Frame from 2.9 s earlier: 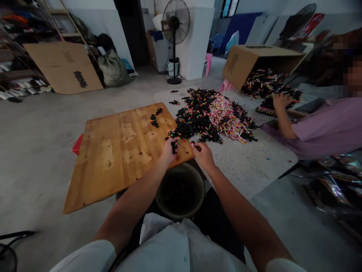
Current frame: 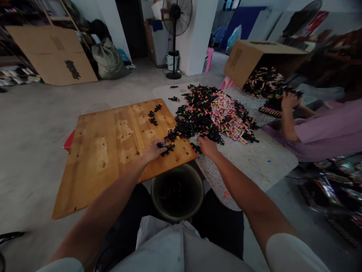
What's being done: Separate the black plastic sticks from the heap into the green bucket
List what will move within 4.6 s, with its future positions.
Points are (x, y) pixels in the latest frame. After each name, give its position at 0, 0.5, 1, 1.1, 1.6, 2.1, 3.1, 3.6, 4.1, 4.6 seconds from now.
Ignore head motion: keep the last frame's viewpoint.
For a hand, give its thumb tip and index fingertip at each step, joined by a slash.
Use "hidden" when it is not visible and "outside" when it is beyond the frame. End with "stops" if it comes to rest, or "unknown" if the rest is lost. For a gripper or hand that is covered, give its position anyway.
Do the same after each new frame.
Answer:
bunch of black plastic sticks: (165, 147) (173, 147) (185, 151) (188, 152) (189, 156) (188, 157) (185, 174) hidden hidden hidden
pink patterned stick: hidden hidden (200, 147) (204, 149) (204, 155) (211, 155) (199, 163) (190, 179) hidden hidden
bunch of black plastic sticks: hidden hidden hidden hidden hidden (201, 151) (201, 151) (201, 151) (205, 150) (200, 136)
left hand: (168, 149)/(166, 145) (179, 150)/(177, 149) (192, 153)/(190, 154) (196, 155)/(194, 156) (196, 159)/(195, 163) (196, 161)/(195, 163) (197, 169)/(195, 174) (186, 184)/(180, 185) (198, 154)/(204, 152) (201, 135)/(201, 135)
right hand: (202, 145)/(198, 139) (198, 144)/(198, 146) (197, 148)/(197, 149) (198, 152)/(199, 151) (199, 157)/(200, 156) (204, 158)/(204, 158) (197, 162)/(197, 165) (197, 166)/(197, 171) (227, 134)/(227, 133) (223, 139)/(223, 140)

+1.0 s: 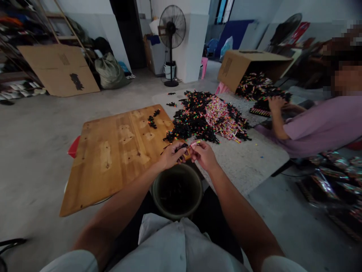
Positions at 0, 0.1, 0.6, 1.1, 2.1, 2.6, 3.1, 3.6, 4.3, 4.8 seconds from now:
bunch of black plastic sticks: (182, 148) (184, 149) (184, 152) (184, 153) (182, 168) hidden hidden hidden hidden hidden
pink patterned stick: (195, 144) (197, 145) (198, 150) (203, 149) (194, 158) (188, 175) hidden hidden hidden hidden
bunch of black plastic sticks: hidden hidden hidden (195, 147) (195, 147) (195, 147) (201, 149) (195, 135) (198, 143) (194, 147)
pink patterned stick: hidden hidden hidden hidden hidden hidden hidden (221, 139) (203, 153) (203, 155)
left hand: (188, 149)/(186, 151) (190, 150)/(189, 153) (191, 154)/(190, 158) (191, 156)/(190, 159) (192, 163)/(191, 168) (184, 180)/(178, 181) (195, 153)/(200, 151) (197, 135)/(196, 135) (196, 138)/(197, 137) (191, 140)/(192, 139)
right hand: (192, 144)/(192, 146) (193, 147)/(194, 147) (193, 152)/(195, 151) (197, 151)/(198, 153) (192, 157)/(193, 160) (194, 163)/(194, 168) (222, 134)/(221, 133) (217, 138)/(217, 139) (201, 153)/(202, 152) (200, 155)/(200, 154)

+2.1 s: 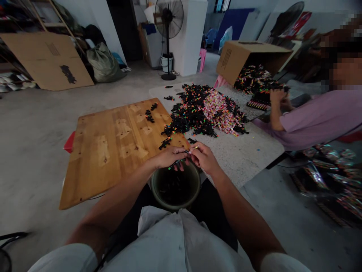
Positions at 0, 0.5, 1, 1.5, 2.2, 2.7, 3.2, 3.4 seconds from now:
pink patterned stick: (192, 150) (185, 168) hidden hidden hidden hidden hidden hidden
bunch of black plastic sticks: (192, 141) (192, 141) (198, 142) (193, 128) (195, 135) (191, 139) (190, 137) (190, 136)
pink patterned stick: hidden hidden hidden (219, 132) (201, 145) stops
left hand: (190, 156)/(188, 161) (182, 173)/(176, 174) (193, 147)/(198, 145) (194, 129)/(194, 128) (194, 131)/(194, 130) (189, 133)/(190, 132) stops
right hand: (189, 150)/(190, 153) (191, 156)/(192, 162) (219, 128)/(219, 127) (214, 132)/(214, 133) (199, 145)/(199, 145) (197, 148)/(198, 147) (195, 148)/(195, 146) (195, 148)/(195, 145)

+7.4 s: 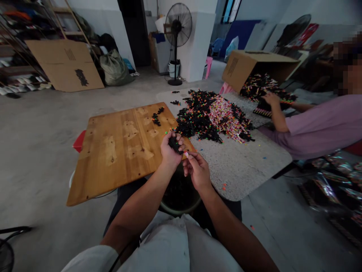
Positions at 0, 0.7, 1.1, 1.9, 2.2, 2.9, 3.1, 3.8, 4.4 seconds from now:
pink patterned stick: (188, 155) (185, 161) (195, 174) hidden hidden hidden hidden hidden hidden
bunch of black plastic sticks: hidden hidden (175, 133) (170, 137) (167, 138) (181, 142) (182, 143) (184, 145) (185, 146)
pink patterned stick: hidden hidden hidden hidden (217, 140) (189, 153) (189, 154) (191, 156) (192, 157)
right hand: (188, 155)/(186, 155) (185, 162)/(185, 162) (194, 174)/(194, 177) unknown

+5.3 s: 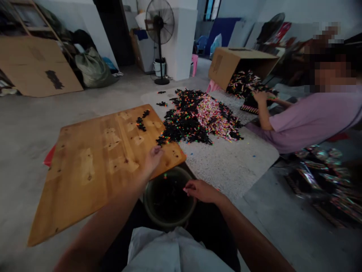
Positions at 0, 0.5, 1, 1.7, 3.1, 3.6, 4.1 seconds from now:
bunch of black plastic sticks: (161, 141) (157, 148) (157, 153) (167, 159) (168, 157) (163, 161) (167, 161)
pink patterned stick: hidden hidden (185, 159) (174, 172) (174, 172) (174, 176) (176, 172)
left hand: (165, 151)/(163, 149) (161, 150)/(158, 146) (158, 146)/(159, 145) (166, 148)/(168, 149) (166, 147)/(170, 149) (153, 146)/(166, 158) (154, 150)/(171, 158)
right hand: (185, 189)/(186, 190) (226, 139)/(227, 139) (186, 158)/(186, 158) (173, 173)/(173, 173) (174, 174)/(174, 173) (172, 181)/(172, 175) (176, 173)/(177, 174)

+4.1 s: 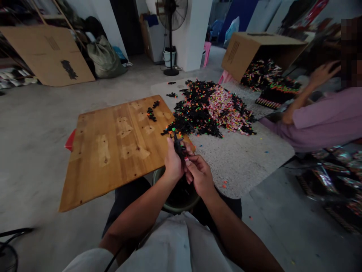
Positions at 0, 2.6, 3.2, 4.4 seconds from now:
bunch of black plastic sticks: hidden (171, 145) (192, 157) (193, 162)
pink patterned stick: hidden (200, 166) (200, 158) (200, 163)
left hand: (168, 137)/(183, 146) (172, 148)/(172, 143) (189, 160)/(194, 155) (193, 168)/(196, 160)
right hand: (187, 160)/(188, 162) (199, 166)/(200, 166) (202, 160)/(200, 156) (202, 169)/(195, 164)

